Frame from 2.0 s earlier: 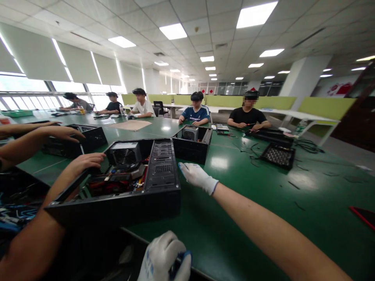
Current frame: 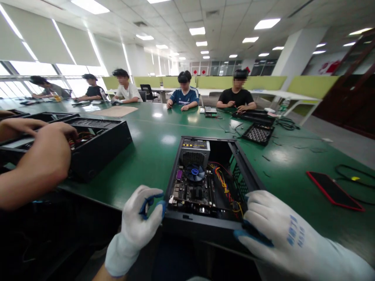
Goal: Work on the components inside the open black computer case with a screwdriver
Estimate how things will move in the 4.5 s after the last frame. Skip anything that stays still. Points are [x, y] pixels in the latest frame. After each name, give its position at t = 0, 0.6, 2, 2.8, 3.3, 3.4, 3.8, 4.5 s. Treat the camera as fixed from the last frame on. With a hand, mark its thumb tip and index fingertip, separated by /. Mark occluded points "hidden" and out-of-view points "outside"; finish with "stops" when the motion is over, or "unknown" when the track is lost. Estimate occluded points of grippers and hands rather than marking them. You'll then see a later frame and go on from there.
black computer case with black motherboard: [208, 187] [212, 192] [216, 192] [219, 191] [218, 192] [221, 195] stops
blue CPU cooler fan: [195, 173] [195, 173] [216, 171] [218, 167] [222, 167] [224, 166] [227, 166] [230, 166]
left hand: [160, 202]/[161, 195] [180, 214]/[175, 219] [179, 214]/[173, 222] [178, 213]/[173, 221] [176, 212]/[176, 213] [178, 203]/[181, 198] [203, 184]/[204, 175] [195, 187]/[198, 178]
right hand: [238, 230]/[252, 232] [235, 216]/[242, 211] [218, 177]/[221, 176] [218, 170]/[219, 167] [217, 167]/[220, 163] [219, 166]/[220, 163] [220, 166]/[220, 163] [221, 168]/[221, 165]

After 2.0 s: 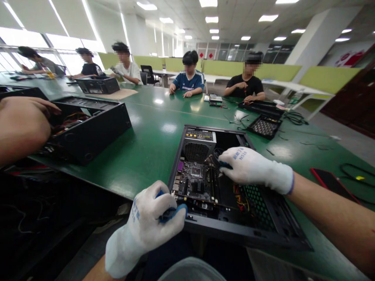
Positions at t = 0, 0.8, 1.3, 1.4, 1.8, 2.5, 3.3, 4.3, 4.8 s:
blue CPU cooler fan: [221, 162] [222, 158] [229, 158] [231, 157] [234, 157] [237, 158] stops
left hand: [180, 205]/[174, 212] [180, 204]/[174, 211] [177, 203]/[177, 203] [180, 194]/[184, 188] [206, 175]/[208, 166] [196, 176]/[199, 168] [195, 175]/[196, 169] [193, 171]/[197, 165] unknown
right hand: [222, 168]/[225, 168] [221, 161]/[223, 159] [222, 158]/[225, 154] [224, 157]/[225, 154] [226, 157]/[226, 154] [227, 159]/[227, 157] stops

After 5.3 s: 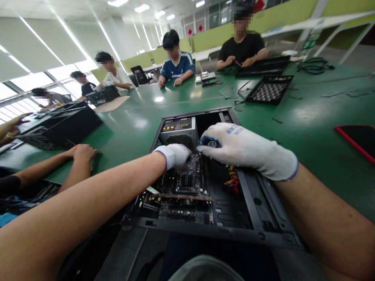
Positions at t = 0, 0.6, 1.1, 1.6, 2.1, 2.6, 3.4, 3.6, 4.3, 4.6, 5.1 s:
black computer case with black motherboard: [204, 180] [204, 180] [204, 180] [204, 180] [204, 180] [204, 180] [204, 180] [204, 180] [204, 180] [200, 175] [170, 164]
left hand: [185, 167]/[187, 160] [184, 167]/[187, 159] [185, 167]/[189, 158] [186, 167]/[190, 159] [185, 168]/[189, 160] [185, 168]/[189, 160] [187, 169]/[189, 160] [186, 168]/[189, 161] [195, 166]/[194, 154] [193, 154]/[187, 158] [135, 221]/[140, 204]
right hand: [198, 149]/[203, 145] [199, 149]/[203, 146] [198, 149]/[203, 146] [198, 150]/[204, 147] [199, 150]/[204, 146] [199, 149]/[203, 147] [198, 149]/[204, 147] [197, 150]/[204, 146] [202, 140]/[205, 137] [239, 145]/[246, 127] [201, 140]/[196, 131]

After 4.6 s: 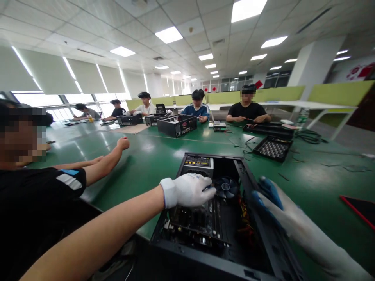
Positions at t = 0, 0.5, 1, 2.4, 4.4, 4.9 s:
black computer case with black motherboard: [214, 215] [189, 196] hidden [98, 162] stops
left hand: [214, 192]/[207, 193] [167, 242]/[170, 227] [174, 214]/[176, 209] [174, 209]/[174, 212] unknown
right hand: [254, 193]/[258, 178] [222, 181]/[216, 171] unknown

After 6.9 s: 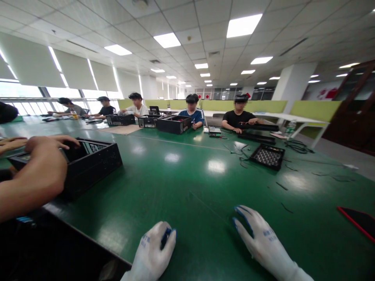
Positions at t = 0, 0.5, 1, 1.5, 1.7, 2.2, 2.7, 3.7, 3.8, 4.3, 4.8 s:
left hand: [174, 230]/[171, 236] [174, 229]/[171, 235] [173, 229]/[170, 233] [173, 230]/[170, 235] [173, 231]/[170, 236] [173, 231]/[171, 236] [174, 232]/[172, 237] [176, 236]/[173, 240] [177, 236]/[173, 240] [179, 239]/[174, 244] [177, 235]/[174, 239]
right hand: [242, 227]/[236, 215] [240, 222]/[237, 209] [237, 226]/[236, 211] [235, 230]/[233, 215] [237, 229]/[235, 214] [241, 223]/[239, 211] [243, 216]/[244, 208] stops

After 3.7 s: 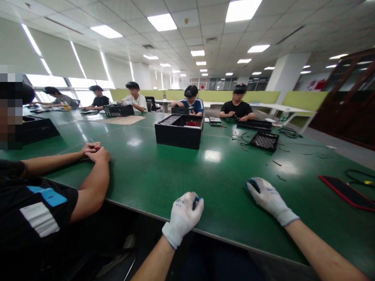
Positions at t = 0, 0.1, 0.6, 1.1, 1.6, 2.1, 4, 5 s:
black computer case with blue motherboard: [179, 130] [179, 130] [179, 130] [179, 130] [179, 130] [178, 136] [195, 176] [200, 184]
black CPU cooler fan: hidden hidden hidden hidden hidden hidden [211, 166] [217, 148]
left hand: [201, 198]/[198, 202] [201, 198]/[198, 202] [203, 200]/[199, 205] [201, 198]/[198, 202] [204, 192]/[201, 197] [190, 146]/[191, 143] [211, 175]/[205, 179] [197, 166]/[196, 161]
right hand: [248, 183]/[251, 179] [248, 183]/[251, 179] [247, 182]/[250, 179] [248, 183]/[249, 179] [248, 184]/[248, 180] [244, 191]/[243, 184] [227, 173]/[231, 173] [215, 154]/[218, 149]

